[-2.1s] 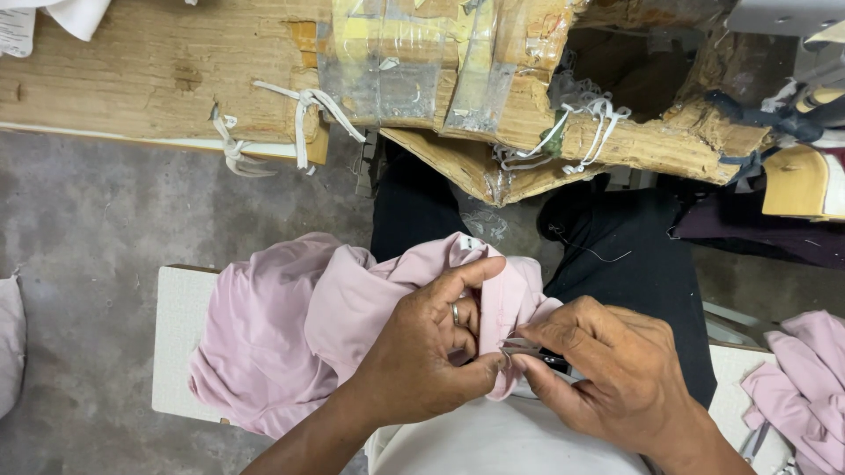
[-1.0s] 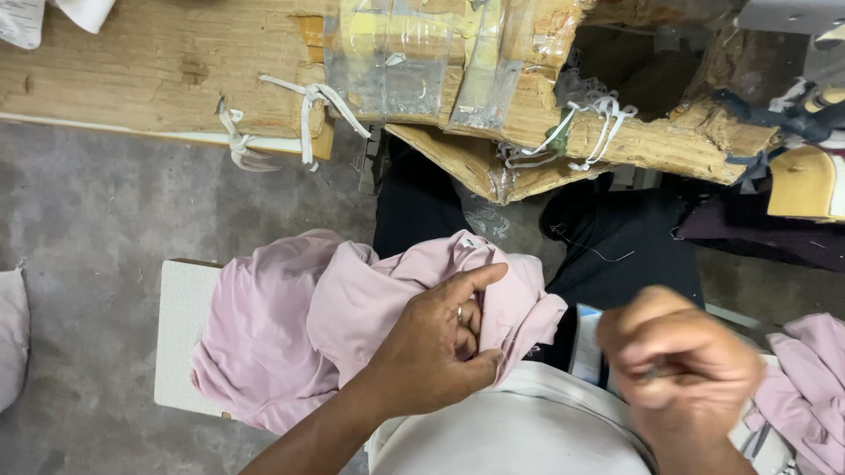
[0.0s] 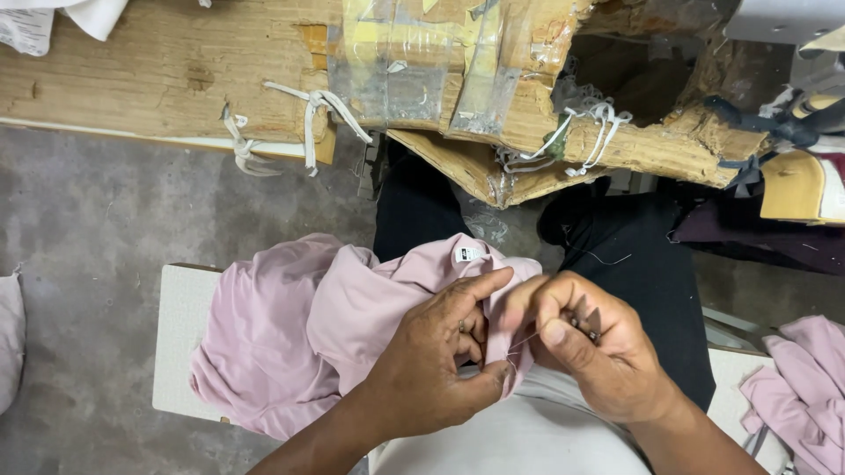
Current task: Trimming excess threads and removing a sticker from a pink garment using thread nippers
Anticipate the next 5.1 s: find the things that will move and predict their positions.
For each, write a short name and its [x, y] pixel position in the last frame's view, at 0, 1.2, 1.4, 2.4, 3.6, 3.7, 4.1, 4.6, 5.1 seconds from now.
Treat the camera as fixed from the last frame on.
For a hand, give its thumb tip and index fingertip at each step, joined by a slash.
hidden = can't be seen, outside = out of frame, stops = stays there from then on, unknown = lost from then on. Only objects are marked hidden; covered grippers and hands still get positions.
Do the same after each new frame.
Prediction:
pink garment: [376, 303] [374, 298] [376, 295] [374, 297] [358, 297] [362, 297] [366, 301] stops
metal thread nippers: [578, 326] [567, 292] [580, 279] [576, 260] [578, 261] [574, 261] [565, 275] [556, 279] [580, 260]
left hand: [510, 368]/[511, 275] [475, 301]/[467, 318] [476, 302]/[466, 318] [488, 316]/[476, 317] [462, 310]/[460, 303] [498, 313]/[499, 297] [515, 305]/[508, 307] [476, 318]/[479, 320] [512, 323]/[519, 322]
right hand: [547, 328]/[541, 337] [507, 327]/[514, 273] [544, 287]/[539, 292] [551, 277]/[552, 295] [553, 278]/[562, 303] [550, 280]/[556, 304] [538, 290]/[540, 311] [540, 292]/[537, 307] [557, 281]/[555, 298]

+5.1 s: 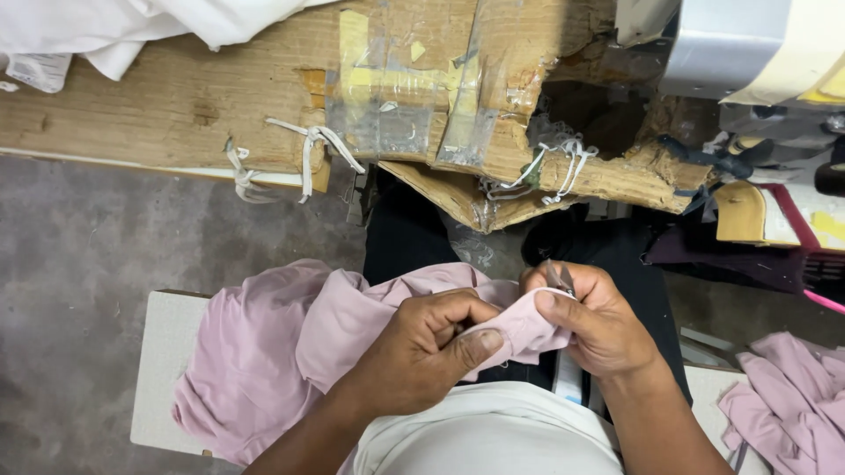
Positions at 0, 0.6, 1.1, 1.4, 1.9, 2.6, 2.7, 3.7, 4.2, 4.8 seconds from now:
metal thread nippers: [561, 280] [549, 362] [619, 322] [562, 346] [554, 340] [596, 353] [621, 357] [605, 363] [564, 349] [549, 336]
left hand: [500, 338]/[506, 338] [497, 317]/[510, 330] [494, 316]/[506, 326] [500, 322]/[514, 321] [502, 322]/[518, 318] [505, 322]/[511, 329] [499, 319]/[512, 323] stops
right hand: [541, 299]/[540, 316] [518, 335]/[518, 318] [599, 334]/[596, 275] [533, 343]/[553, 308] [525, 338]/[544, 305] [574, 353]/[577, 326] [597, 365]/[604, 328] [574, 355]/[568, 352] [540, 344]/[559, 306] [525, 331]/[544, 303]

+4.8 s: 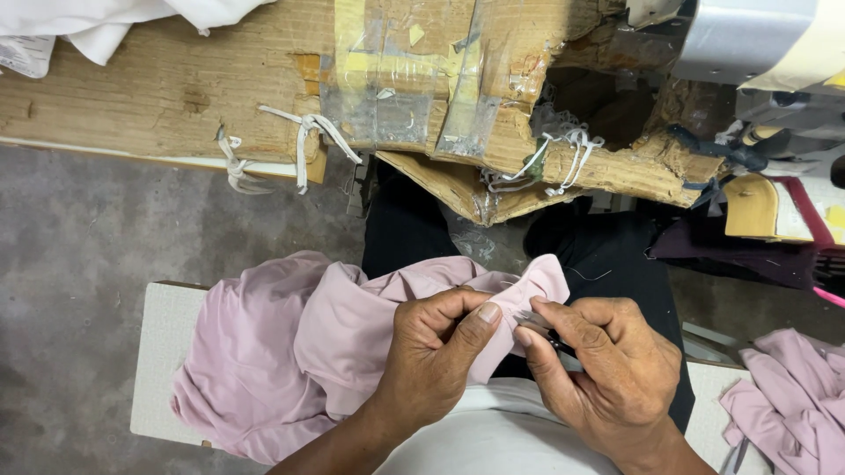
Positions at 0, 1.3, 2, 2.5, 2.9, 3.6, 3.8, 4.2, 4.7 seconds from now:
metal thread nippers: [548, 332] [546, 332] [541, 334] [579, 351] [592, 359] [606, 337] [579, 328] [578, 309] [561, 339]
left hand: [496, 309]/[514, 318] [499, 311]/[514, 321] [507, 314]/[514, 325] [511, 321]/[519, 328] [524, 330]/[527, 341] [504, 322]/[515, 318] [510, 334]/[515, 333] [502, 319]/[515, 318] [507, 321]/[521, 309]
right hand: [524, 327]/[544, 299] [526, 324]/[542, 299] [536, 330]/[537, 307] [545, 334]/[541, 327] [560, 357]/[553, 356] [545, 338]/[544, 293] [523, 334]/[520, 333] [528, 314]/[526, 314] [537, 330]/[549, 295]

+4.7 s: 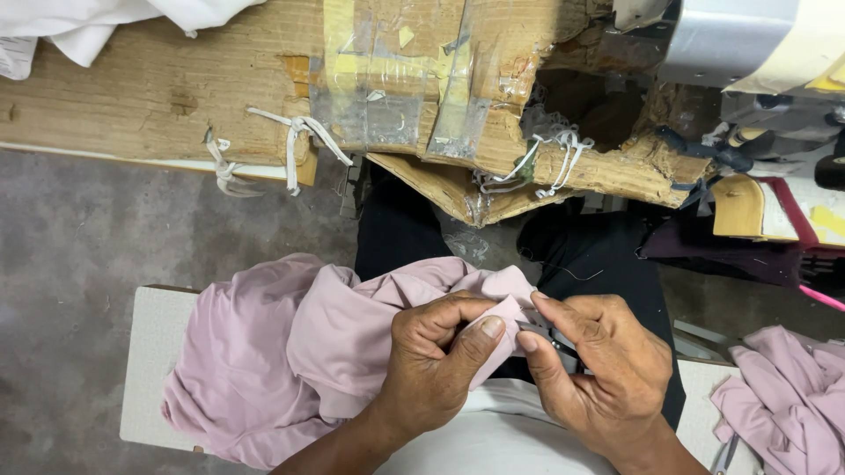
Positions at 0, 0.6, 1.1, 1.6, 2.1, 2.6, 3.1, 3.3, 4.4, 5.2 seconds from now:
metal thread nippers: [552, 339] [548, 337] [552, 340] [548, 340] [539, 341] [599, 336] [576, 332] [567, 342] [574, 365] [550, 320]
left hand: [499, 322]/[512, 310] [500, 319]/[512, 320] [502, 325]/[513, 318] [500, 323]/[514, 324] [501, 325]/[511, 338] [499, 334]/[508, 325] [506, 331]/[515, 323] [513, 339]/[513, 351] [498, 347]/[506, 354] [480, 350]/[476, 364]
right hand: [528, 331]/[539, 296] [522, 326]/[535, 295] [526, 331]/[540, 304] [522, 330]/[535, 303] [518, 335]/[531, 306] [542, 341]/[548, 299] [542, 329]/[545, 332] [554, 319]/[549, 322] [533, 365]/[532, 357] [512, 353]/[484, 307]

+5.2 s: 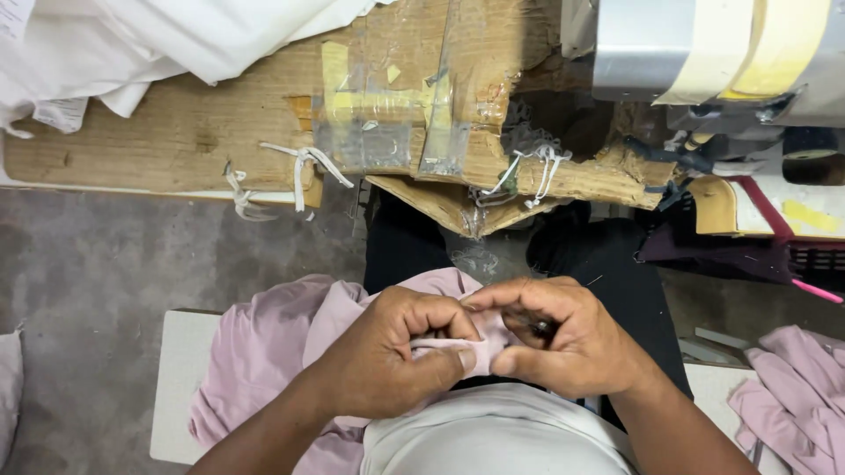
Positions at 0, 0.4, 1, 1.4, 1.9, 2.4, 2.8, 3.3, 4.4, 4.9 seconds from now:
pink garment: [351, 323] [328, 332] [355, 331] [362, 329] stops
metal thread nippers: [535, 321] [536, 412] [547, 372] [627, 366] [712, 301] [556, 366] [659, 339] [635, 368] [564, 309] [566, 373]
left hand: [472, 351]/[469, 365] [451, 300]/[461, 284] [491, 341]/[481, 275] [490, 346]/[494, 292] [500, 370]/[519, 312] [500, 371]/[506, 305] [485, 386]/[499, 315] [497, 374]/[493, 302] [506, 346]/[505, 360] [507, 339]/[513, 348]
right hand: [500, 352]/[476, 312] [509, 360]/[510, 354] [497, 349]/[514, 327] [571, 328]/[575, 330] [640, 250]/[638, 270] [509, 357]/[509, 329] [621, 310]/[613, 312] [574, 374]/[585, 324] [524, 310]/[530, 330] [516, 352]/[521, 335]

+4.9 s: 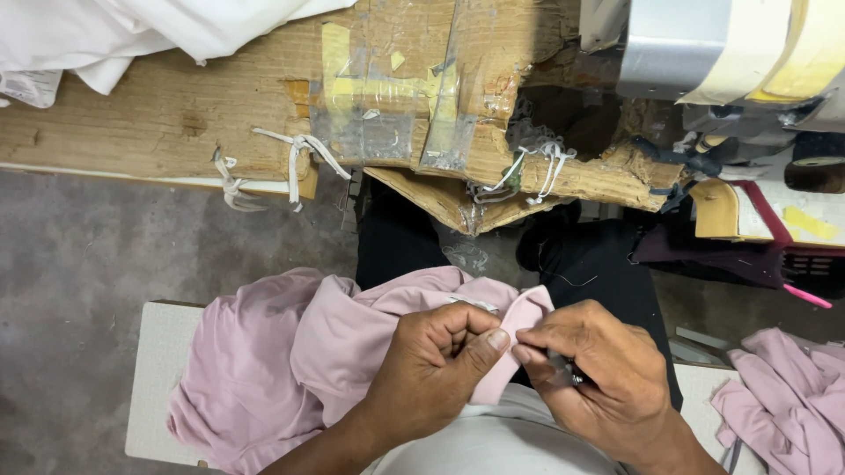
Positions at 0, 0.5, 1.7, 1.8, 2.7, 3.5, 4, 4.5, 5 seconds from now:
metal thread nippers: [568, 372] [522, 441] [557, 364] [544, 372] [539, 382] [599, 442] [591, 465] [600, 348] [542, 349]
left hand: [507, 337]/[513, 346] [489, 321]/[486, 340] [505, 340]/[495, 354] [505, 344]/[489, 361] [510, 344]/[506, 364] [484, 390]/[489, 400] [479, 408]/[485, 403] [492, 347]/[501, 350] [494, 339]/[506, 334]
right hand: [517, 349]/[523, 333] [511, 402]/[500, 399] [520, 341]/[521, 341] [519, 362]/[521, 355] [520, 373]/[520, 368] [548, 396]/[553, 384] [559, 412]/[554, 403] [559, 352]/[580, 294] [519, 348]/[535, 316]

